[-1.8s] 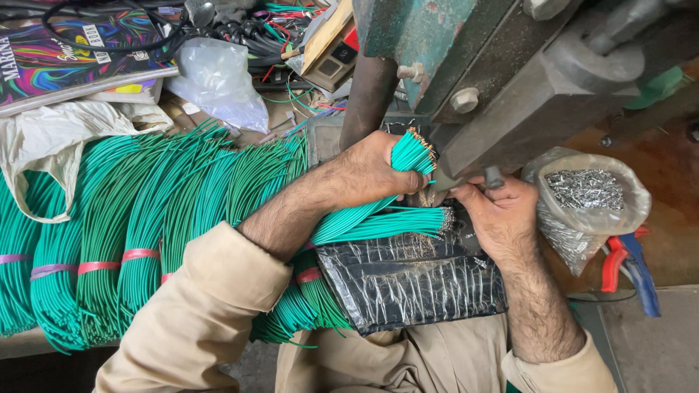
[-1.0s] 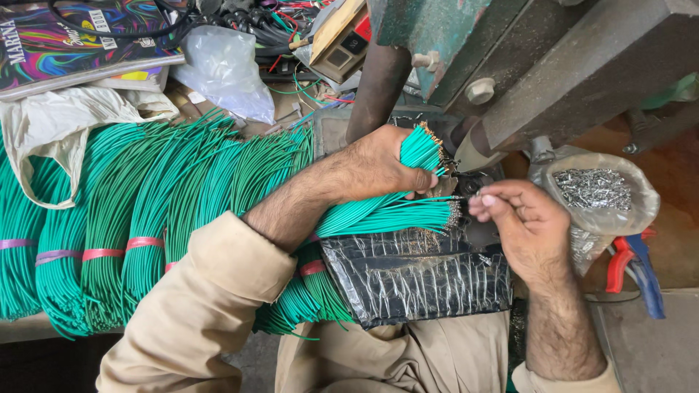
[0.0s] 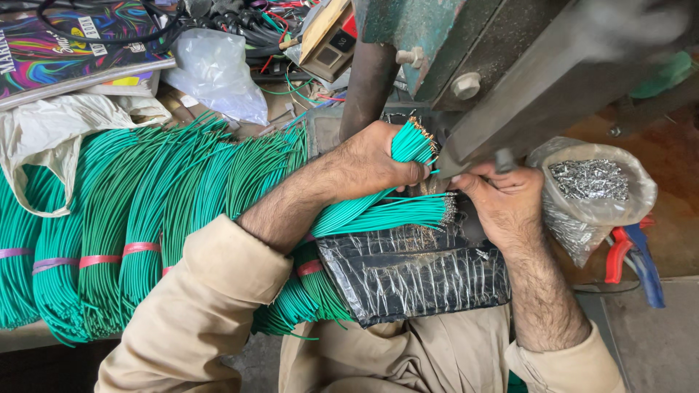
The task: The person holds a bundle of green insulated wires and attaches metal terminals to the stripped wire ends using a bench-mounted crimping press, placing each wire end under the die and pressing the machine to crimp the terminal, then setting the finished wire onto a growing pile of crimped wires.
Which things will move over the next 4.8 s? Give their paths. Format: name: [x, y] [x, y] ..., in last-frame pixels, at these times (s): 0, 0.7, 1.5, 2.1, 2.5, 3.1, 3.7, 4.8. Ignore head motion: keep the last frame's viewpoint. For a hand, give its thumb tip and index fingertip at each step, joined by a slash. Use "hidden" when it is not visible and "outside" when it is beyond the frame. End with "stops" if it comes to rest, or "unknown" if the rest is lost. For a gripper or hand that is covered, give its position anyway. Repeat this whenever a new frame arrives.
single green wire: hidden hidden [438, 172] [429, 196] hidden hidden hidden hidden
single green wire: hidden hidden hidden hidden hidden [438, 172] [442, 191] hidden
left hand: [426, 177]/[421, 173] [429, 177]/[424, 176] [426, 178]/[425, 176] [427, 181]/[426, 174] [428, 180]/[425, 175] [424, 180]/[422, 177] [430, 191]/[425, 179] [428, 183]/[421, 178]
right hand: [455, 176]/[456, 171] [493, 251]/[492, 241] [458, 177]/[458, 168] [468, 191]/[466, 176] [487, 211]/[483, 195] [458, 177]/[456, 170] [484, 197]/[481, 182] [509, 234]/[498, 223]

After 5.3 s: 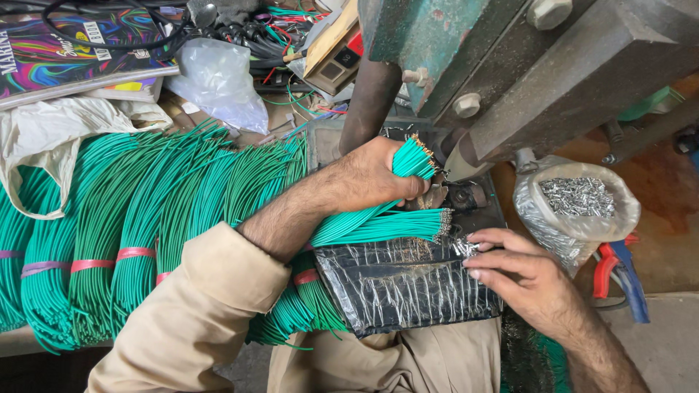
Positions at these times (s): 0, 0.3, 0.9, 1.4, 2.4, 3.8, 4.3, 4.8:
right hand: [478, 272]/[468, 256] [480, 259]/[473, 237] [499, 221]/[497, 219] [462, 194]/[459, 184] [458, 204]/[455, 193] [464, 192]/[461, 185] [452, 190]/[451, 186] [477, 238]/[476, 224]

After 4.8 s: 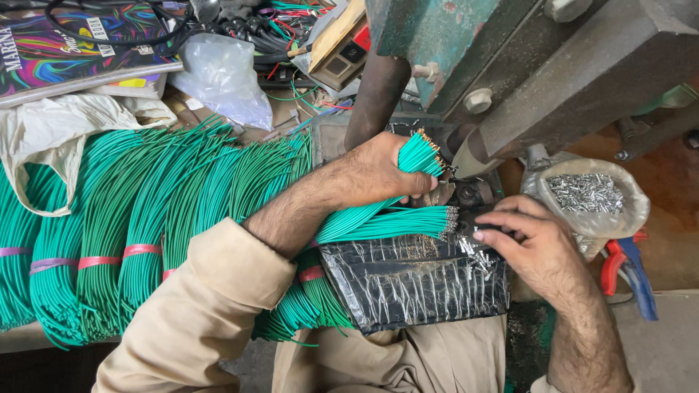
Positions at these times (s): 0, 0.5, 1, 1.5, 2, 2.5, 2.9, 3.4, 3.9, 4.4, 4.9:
right hand: [482, 235]/[481, 220] [482, 196]/[480, 185] [457, 187]/[458, 181] [475, 211]/[471, 198] [483, 215]/[483, 210] [464, 184]/[462, 180] [460, 183]/[458, 176] [456, 188]/[457, 184] [483, 215]/[479, 201] [496, 207]/[496, 198] [458, 187]/[456, 178]

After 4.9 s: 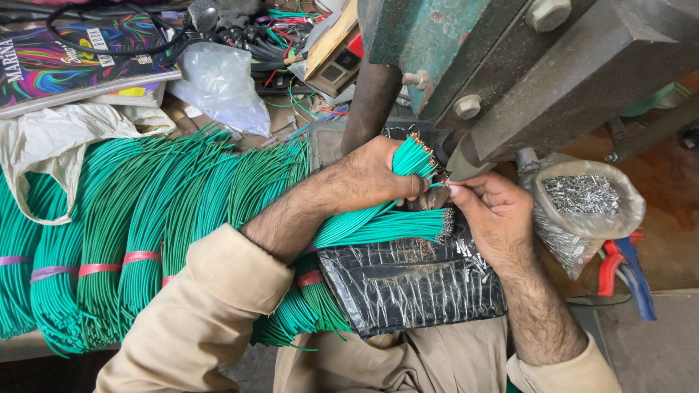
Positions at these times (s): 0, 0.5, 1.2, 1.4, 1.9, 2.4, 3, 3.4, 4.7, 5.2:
single green wire: hidden hidden hidden hidden hidden hidden [437, 185] [436, 185] [425, 202] [425, 202]
right hand: [455, 190]/[454, 181] [456, 199]/[454, 185] [477, 199]/[473, 192] [461, 189]/[460, 184] [454, 191]/[453, 184] [480, 247]/[476, 236] [466, 190]/[464, 183] [455, 188]/[453, 181] [479, 196]/[477, 189] [456, 190]/[457, 184]

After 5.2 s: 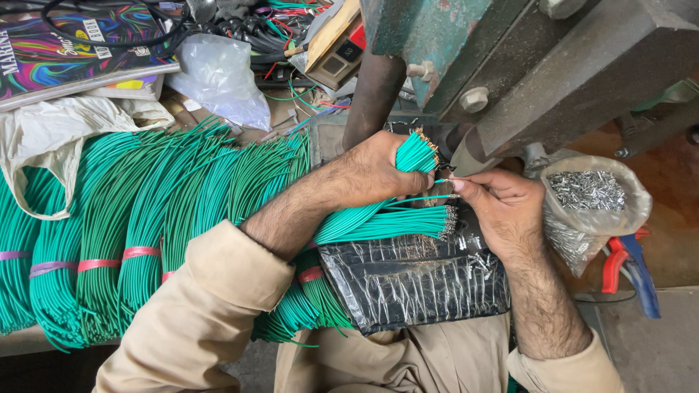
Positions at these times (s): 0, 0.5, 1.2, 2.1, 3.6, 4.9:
single green wire: [441, 181] [433, 197] hidden hidden hidden hidden
right hand: [459, 185]/[459, 180] [468, 202]/[465, 190] [486, 205]/[484, 195] [455, 188]/[453, 180] stops

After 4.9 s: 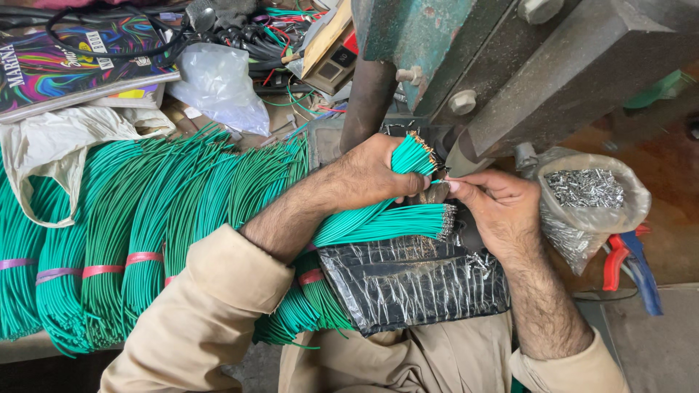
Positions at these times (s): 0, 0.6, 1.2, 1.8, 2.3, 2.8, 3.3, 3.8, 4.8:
right hand: [455, 187]/[456, 181] [472, 239]/[470, 225] [467, 186]/[466, 178] [454, 186]/[456, 184] [482, 250]/[474, 235] [488, 213]/[485, 206] [456, 186]/[456, 178] [462, 199]/[460, 187] [460, 185]/[459, 182]

